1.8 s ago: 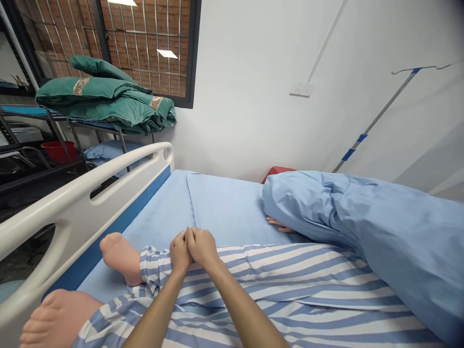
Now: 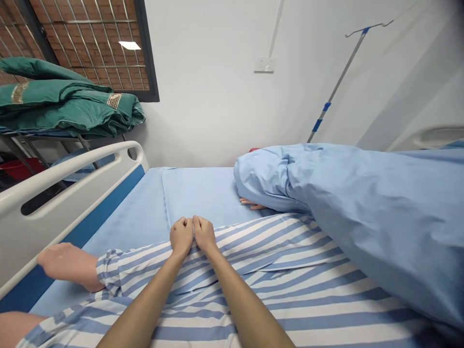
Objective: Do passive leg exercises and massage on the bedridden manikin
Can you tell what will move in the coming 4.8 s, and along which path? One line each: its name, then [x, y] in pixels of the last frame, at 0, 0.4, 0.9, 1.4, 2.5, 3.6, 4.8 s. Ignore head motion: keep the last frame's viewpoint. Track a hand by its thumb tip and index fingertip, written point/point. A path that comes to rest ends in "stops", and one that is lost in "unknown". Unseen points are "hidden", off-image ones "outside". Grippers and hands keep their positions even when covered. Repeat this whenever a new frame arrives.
manikin leg in striped pajamas: [192, 253] [194, 254] [199, 259] [199, 258] [211, 257] [213, 255] [190, 257]
left hand: [190, 219]/[189, 230] [199, 220]/[200, 230] [217, 213]/[220, 222] [228, 212]/[230, 222] [257, 205]/[262, 214] [281, 200]/[286, 208] [140, 238]/[143, 244]
right hand: [196, 216]/[193, 230] [201, 212]/[200, 222] [222, 205]/[218, 218] [234, 207]/[232, 221] [267, 197]/[262, 205] [297, 193]/[288, 200] [236, 202]/[237, 208]

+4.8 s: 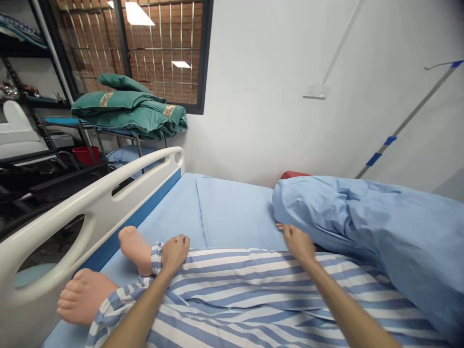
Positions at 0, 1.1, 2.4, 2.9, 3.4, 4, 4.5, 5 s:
left hand: [185, 238]/[185, 244] [143, 276]/[161, 243] [177, 236]/[182, 235] [183, 239]/[184, 239] [196, 226]/[198, 230] [206, 232]/[208, 240] [222, 231]/[223, 241] [227, 232]/[228, 242]
right hand: [283, 226]/[281, 233] [184, 231]/[183, 245] [185, 230]/[181, 242] [188, 228]/[183, 240] [207, 226]/[206, 239] [216, 231]/[212, 243] [229, 226]/[227, 238] [241, 230]/[237, 243]

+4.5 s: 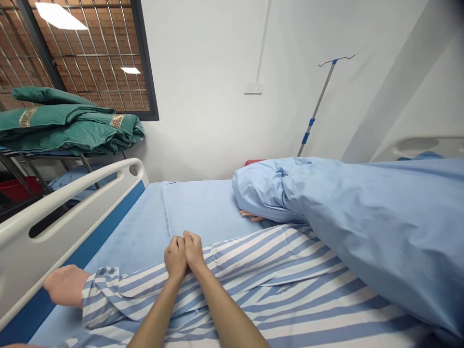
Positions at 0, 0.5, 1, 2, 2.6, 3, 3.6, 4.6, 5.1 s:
manikin leg in striped pajamas: [187, 273] [188, 275] [185, 277] [189, 275] [195, 273] [196, 274] [200, 269] [200, 272] [191, 274]
manikin leg in striped pajamas: [196, 333] [196, 333] [196, 333] [196, 333] [196, 333] [196, 333] [196, 333] [196, 333] [205, 322]
left hand: [181, 238]/[184, 248] [186, 237]/[188, 247] [201, 233]/[204, 242] [227, 229]/[230, 239] [242, 223]/[245, 233] [249, 222]/[251, 232] [261, 219]/[264, 228] [270, 223]/[273, 233] [140, 306]/[131, 331]
right hand: [186, 231]/[185, 244] [199, 231]/[197, 246] [204, 226]/[204, 237] [230, 221]/[231, 232] [249, 215]/[249, 227] [257, 216]/[253, 226] [269, 213]/[263, 219] [280, 211]/[272, 219] [272, 219]/[269, 226]

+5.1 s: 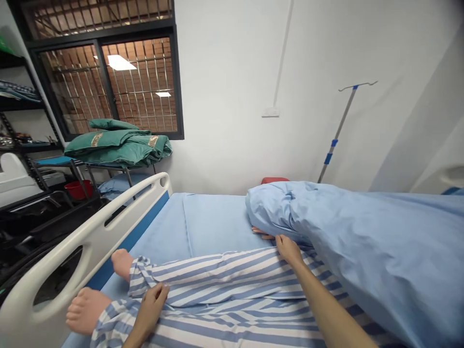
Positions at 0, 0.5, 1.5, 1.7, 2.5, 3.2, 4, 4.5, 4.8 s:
manikin leg in striped pajamas: [214, 331] [223, 332] [227, 336] [228, 338] [220, 344] [215, 338] [207, 333] stops
left hand: [169, 286]/[162, 302] [162, 293]/[165, 299] [148, 303]/[154, 306] [149, 300]/[154, 304] [155, 300]/[156, 310] [170, 298]/[172, 308] [190, 301]/[193, 313] [204, 297]/[205, 315] [211, 307]/[215, 307]
right hand: [277, 236]/[274, 242] [165, 294]/[165, 311] [142, 299]/[138, 315] [148, 296]/[145, 314] [157, 296]/[153, 311] [173, 293]/[168, 310] [198, 296]/[192, 316] [215, 300]/[211, 321] [219, 296]/[216, 317]

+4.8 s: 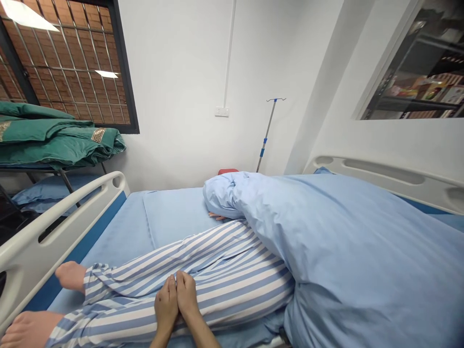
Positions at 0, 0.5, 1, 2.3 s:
manikin leg in striped pajamas: [174, 311] [173, 312] [173, 313] [192, 302]
left hand: [174, 282]/[178, 281] [179, 275]/[181, 286] [192, 278]/[195, 282] [237, 269]/[240, 274]
right hand: [179, 270]/[178, 287] [192, 274]/[190, 288] [207, 268]/[207, 283] [251, 258]/[250, 272]

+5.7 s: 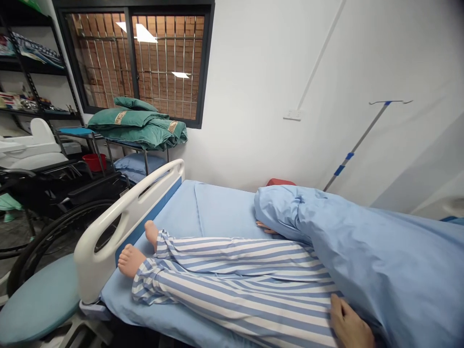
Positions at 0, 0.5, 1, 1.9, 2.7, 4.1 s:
manikin leg in striped pajamas: [225, 301] [225, 301] [222, 300] [214, 295] stops
left hand: [128, 247]/[132, 255] [153, 260]/[152, 273] [186, 262]/[183, 273] [181, 254]/[180, 265] [178, 258]/[183, 258] [182, 259]/[185, 261]

